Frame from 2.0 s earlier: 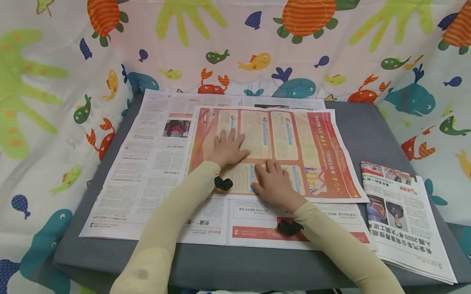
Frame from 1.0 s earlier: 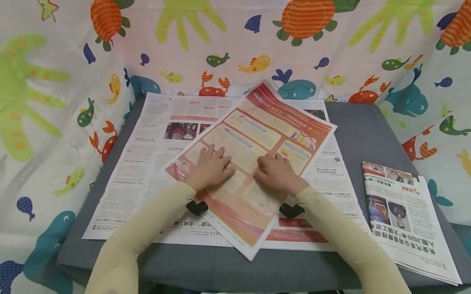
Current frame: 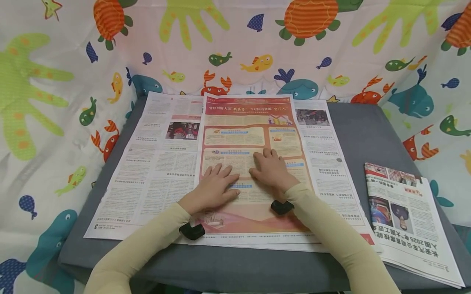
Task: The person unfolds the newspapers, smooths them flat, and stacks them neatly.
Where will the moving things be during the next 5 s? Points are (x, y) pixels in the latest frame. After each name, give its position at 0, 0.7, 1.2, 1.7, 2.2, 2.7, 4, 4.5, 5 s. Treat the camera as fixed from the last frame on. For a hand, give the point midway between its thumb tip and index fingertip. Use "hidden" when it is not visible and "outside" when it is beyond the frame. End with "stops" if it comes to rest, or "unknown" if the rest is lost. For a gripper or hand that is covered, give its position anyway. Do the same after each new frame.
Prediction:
newspaper with red and orange page: (250, 159) (251, 162) (251, 162) (251, 161) (251, 161) (252, 162) (276, 164) (244, 162) (243, 162)
right hand: (253, 162) (210, 181) unknown

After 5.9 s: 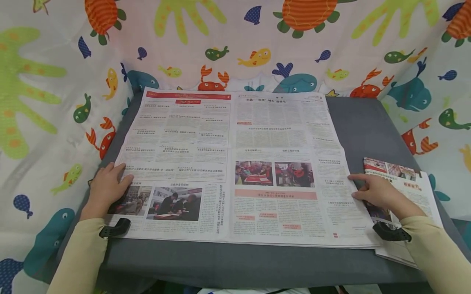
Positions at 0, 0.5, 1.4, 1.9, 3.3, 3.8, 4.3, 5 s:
newspaper with city skyline photo: (408, 215) (408, 215) (408, 215) (408, 215) (397, 204) (392, 198) (281, 135) (230, 145)
left hand: (130, 170) (130, 170) (190, 147) unknown
right hand: (350, 186) (351, 186) (296, 149) (295, 151) (373, 188) (379, 167) (312, 123) (260, 144)

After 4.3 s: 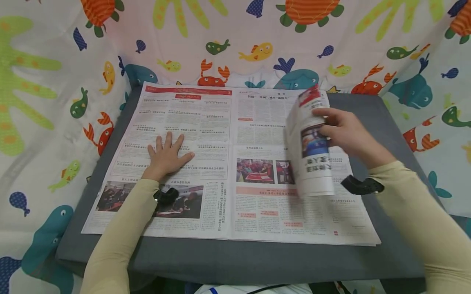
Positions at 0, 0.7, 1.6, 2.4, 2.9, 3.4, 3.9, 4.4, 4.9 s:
newspaper with city skyline photo: (311, 145) (237, 157) (240, 156) (242, 156) (243, 156) (243, 156) (252, 151) (269, 150) (273, 153)
right hand: (315, 121) (262, 142) (245, 143) (216, 175) (228, 157) (243, 147) (278, 139) (305, 147) unknown

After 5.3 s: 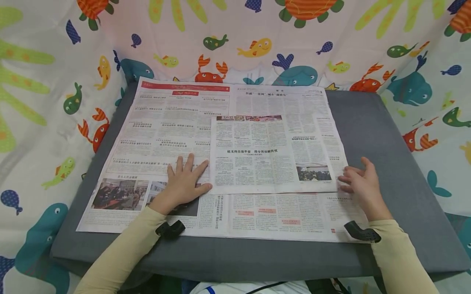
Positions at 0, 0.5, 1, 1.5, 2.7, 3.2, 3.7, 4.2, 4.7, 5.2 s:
newspaper with city skyline photo: (274, 154) (272, 153) (273, 153) (264, 155) (251, 144) stops
left hand: (211, 172) (238, 148) (246, 150) (242, 169) (255, 187) (256, 188) (268, 186) (295, 181) (290, 177) (280, 163)
right hand: (353, 162) (289, 167) (265, 178) (269, 165) (266, 150) (270, 147) (301, 152) stops

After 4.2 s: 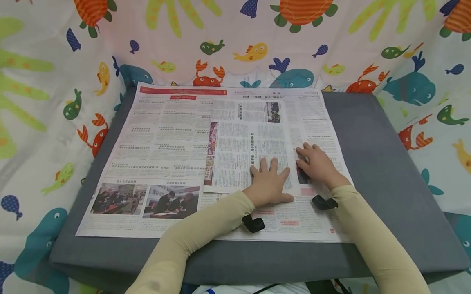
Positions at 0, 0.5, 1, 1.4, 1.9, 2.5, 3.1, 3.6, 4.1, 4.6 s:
newspaper with city skyline photo: (250, 145) (250, 144) (250, 145) (250, 145) (247, 142) (213, 140) (208, 143) (206, 143) (204, 144) (209, 148)
left hand: (293, 181) (288, 178) (278, 164) (271, 162) (229, 132) (148, 140) (148, 156) (211, 152) unknown
right hand: (298, 154) (299, 154) (299, 154) (291, 161) (290, 162) (290, 162) (290, 162) (261, 161) (247, 175) (251, 166)

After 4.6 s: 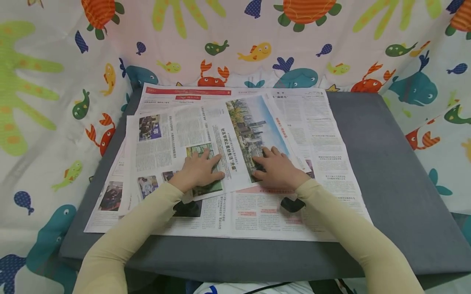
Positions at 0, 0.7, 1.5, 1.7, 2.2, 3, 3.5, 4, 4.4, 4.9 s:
newspaper with city skyline photo: (213, 147) (233, 161) (238, 153) stops
left hand: (226, 164) (253, 181) (254, 163) (233, 159) (181, 164) (177, 163) (178, 162) (179, 162) (179, 164) (182, 165)
right hand: (255, 165) (260, 141) (260, 156) (260, 157) (261, 158) (227, 159) (188, 180) unknown

